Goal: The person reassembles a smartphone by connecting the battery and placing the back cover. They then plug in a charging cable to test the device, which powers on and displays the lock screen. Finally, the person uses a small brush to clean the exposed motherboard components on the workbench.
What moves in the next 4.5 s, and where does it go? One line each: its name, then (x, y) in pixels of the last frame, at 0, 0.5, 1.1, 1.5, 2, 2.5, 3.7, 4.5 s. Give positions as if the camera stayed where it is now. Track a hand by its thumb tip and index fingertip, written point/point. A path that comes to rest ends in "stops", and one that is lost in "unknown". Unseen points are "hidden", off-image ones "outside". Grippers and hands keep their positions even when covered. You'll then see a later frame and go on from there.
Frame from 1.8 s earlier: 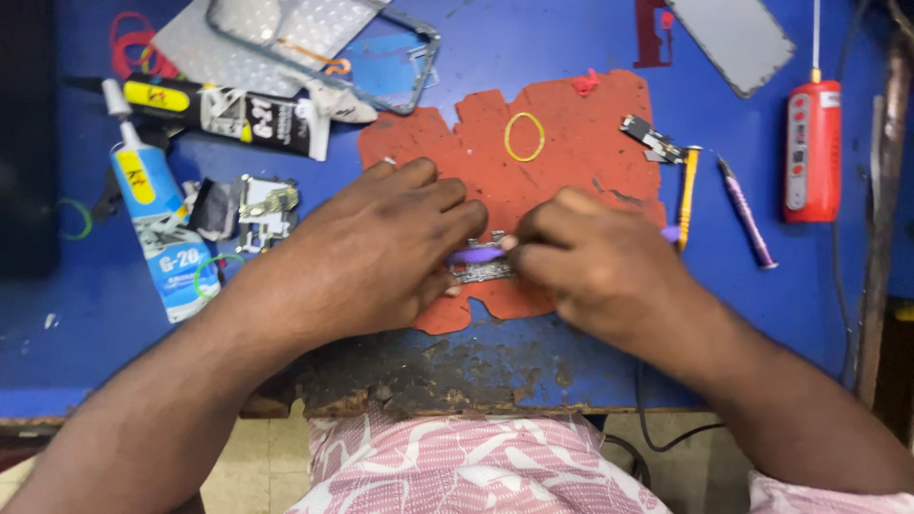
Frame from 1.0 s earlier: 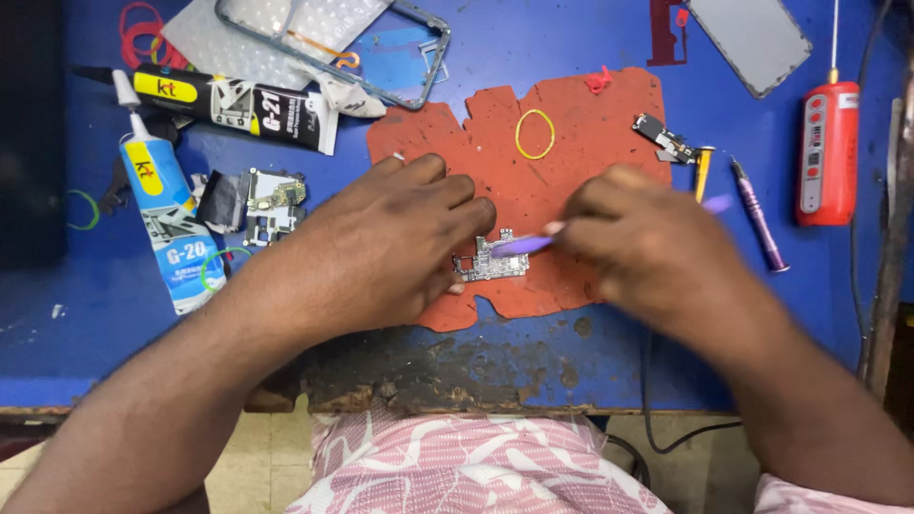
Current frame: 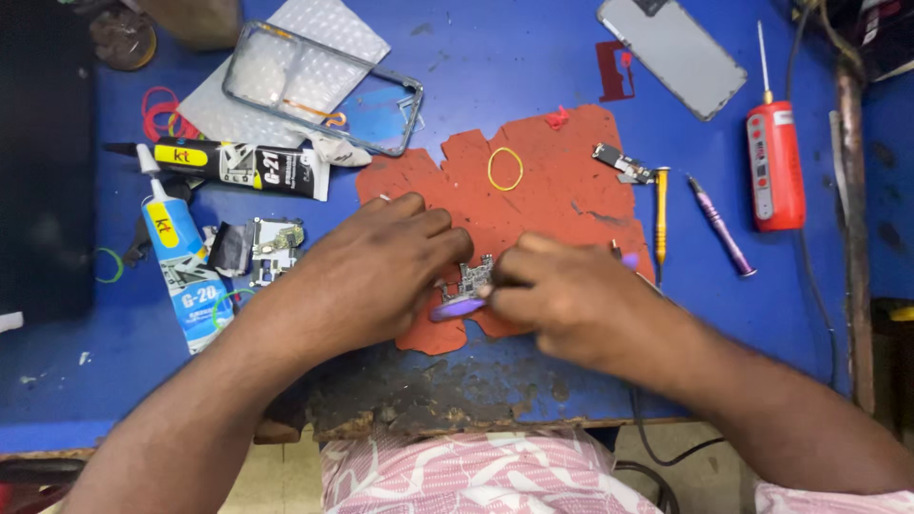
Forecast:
purple toothbrush: (461, 307) (485, 286) (498, 267) (472, 276) (500, 261) (490, 269) (476, 270) (498, 260)
right hand: (543, 318)/(511, 311) (555, 314)/(527, 292) (564, 285)/(525, 265) (535, 288)/(515, 281) (559, 281)/(524, 254) (558, 286)/(513, 264) (546, 296)/(510, 267) (562, 284)/(526, 252)

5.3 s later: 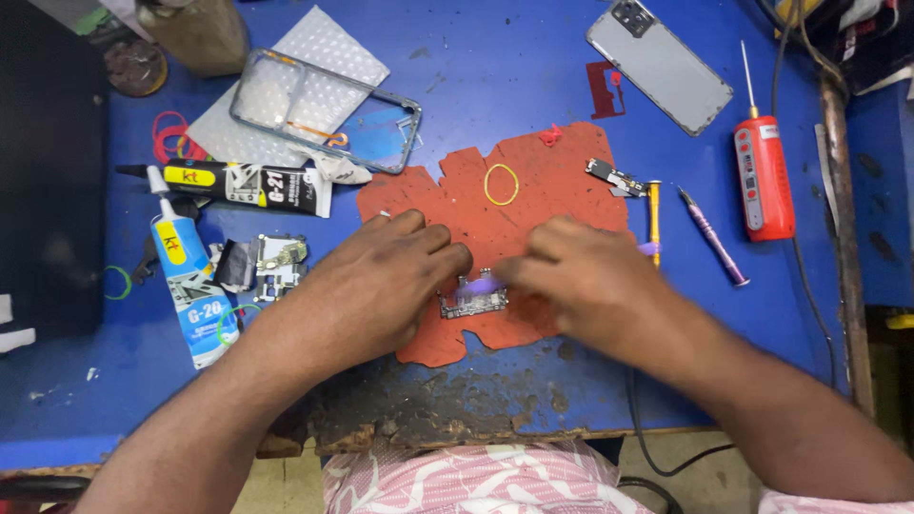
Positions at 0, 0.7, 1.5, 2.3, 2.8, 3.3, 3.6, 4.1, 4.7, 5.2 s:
purple toothbrush: (484, 286) (494, 294) (465, 304) (498, 283) (460, 307) (503, 290) (506, 287) (464, 303) (482, 290) (483, 286)
right hand: (544, 297)/(504, 275) (554, 291)/(518, 287) (539, 312)/(517, 305) (555, 291)/(524, 281) (537, 321)/(506, 307) (560, 293)/(528, 283) (558, 288)/(531, 279) (538, 315)/(511, 306) (538, 306)/(513, 286) (545, 297)/(513, 282)

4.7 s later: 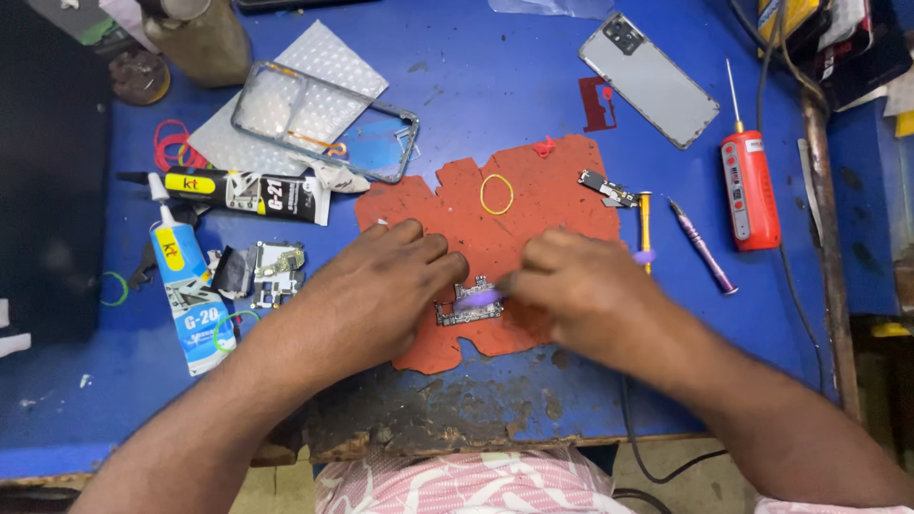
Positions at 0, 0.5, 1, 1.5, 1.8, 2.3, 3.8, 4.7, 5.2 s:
purple toothbrush: (481, 298) (483, 294) (470, 293) (500, 288) (494, 291) (461, 304) (495, 305) (473, 317) (487, 291)
right hand: (536, 314)/(512, 294) (543, 305)/(512, 290) (534, 313)/(505, 293) (558, 293)/(526, 283) (557, 302)/(530, 291) (535, 321)/(507, 305) (549, 302)/(522, 298) (544, 330)/(511, 313) (544, 309)/(518, 291)

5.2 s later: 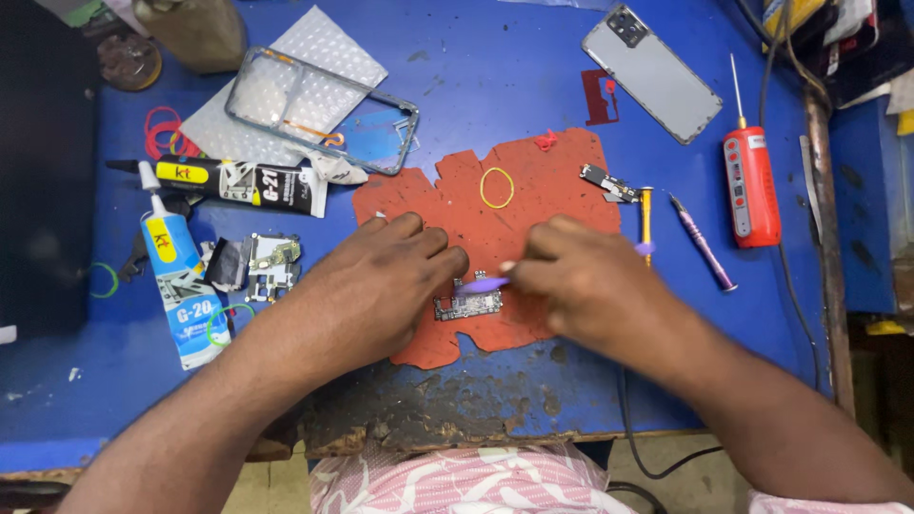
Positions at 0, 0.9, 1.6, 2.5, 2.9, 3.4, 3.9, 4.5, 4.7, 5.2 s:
purple toothbrush: (486, 284) (500, 281) (503, 281) (483, 288) (494, 281) (483, 277) (490, 287) (483, 295) (454, 307) (490, 288)
left hand: (419, 296)/(449, 279) (413, 298)/(446, 280) (416, 300)/(446, 281) (432, 320)/(446, 284) (435, 319)/(443, 284) (434, 332)/(438, 282) stops
right hand: (543, 302)/(518, 283) (557, 290)/(521, 272) (558, 285)/(525, 269) (549, 308)/(513, 287) (555, 285)/(518, 272) (552, 286)/(518, 270) (549, 282)/(523, 272) (547, 287)/(512, 277) (520, 312)/(499, 305) (547, 288)/(530, 288)

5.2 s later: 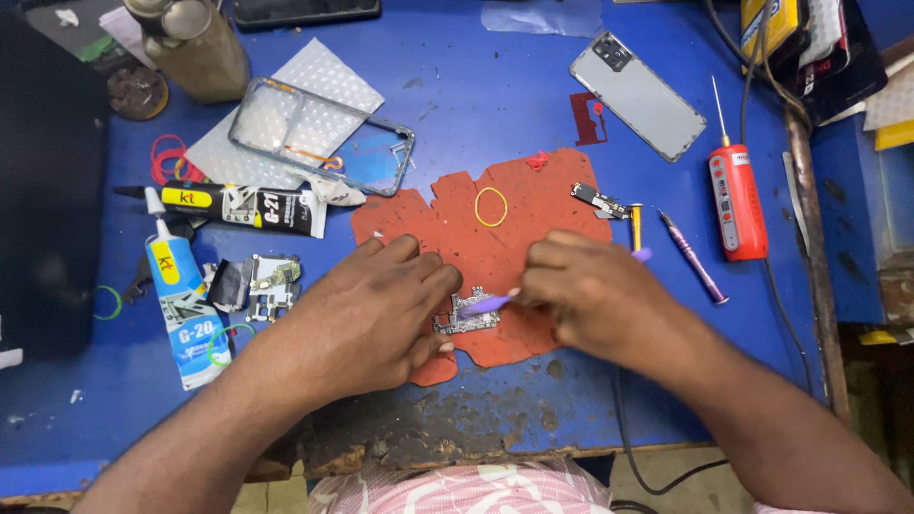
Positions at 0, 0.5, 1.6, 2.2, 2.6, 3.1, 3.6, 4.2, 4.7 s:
purple toothbrush: (487, 304) (459, 323) (495, 315) (487, 319) (489, 315) (451, 326) (488, 304) (489, 298) (462, 300)
left hand: (431, 345)/(437, 305) (433, 346)/(437, 303) (406, 330)/(431, 307) stops
right hand: (543, 303)/(526, 304) (529, 335)/(508, 326) (546, 312)/(535, 314) (550, 327)/(524, 319) (546, 322)/(523, 315) (520, 339)/(498, 333) (546, 308)/(529, 307) (548, 300)/(523, 299) (524, 318)/(507, 312)

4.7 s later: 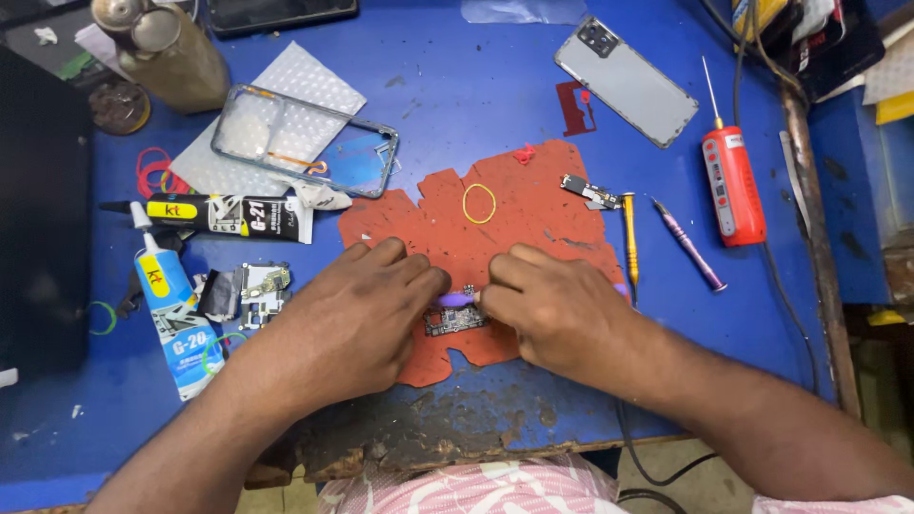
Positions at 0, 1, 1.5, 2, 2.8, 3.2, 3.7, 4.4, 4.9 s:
purple toothbrush: (457, 300) (457, 301) (477, 296) (454, 301) (480, 299) (459, 302) (468, 305) (472, 307) (450, 312)
right hand: (521, 317)/(503, 311) (521, 317)/(503, 311) (525, 300)/(518, 300) (524, 322)/(503, 311) (522, 298)/(524, 303) (524, 321)/(502, 309) (532, 320)/(502, 309) (535, 307)/(512, 308) (508, 321)/(496, 322)

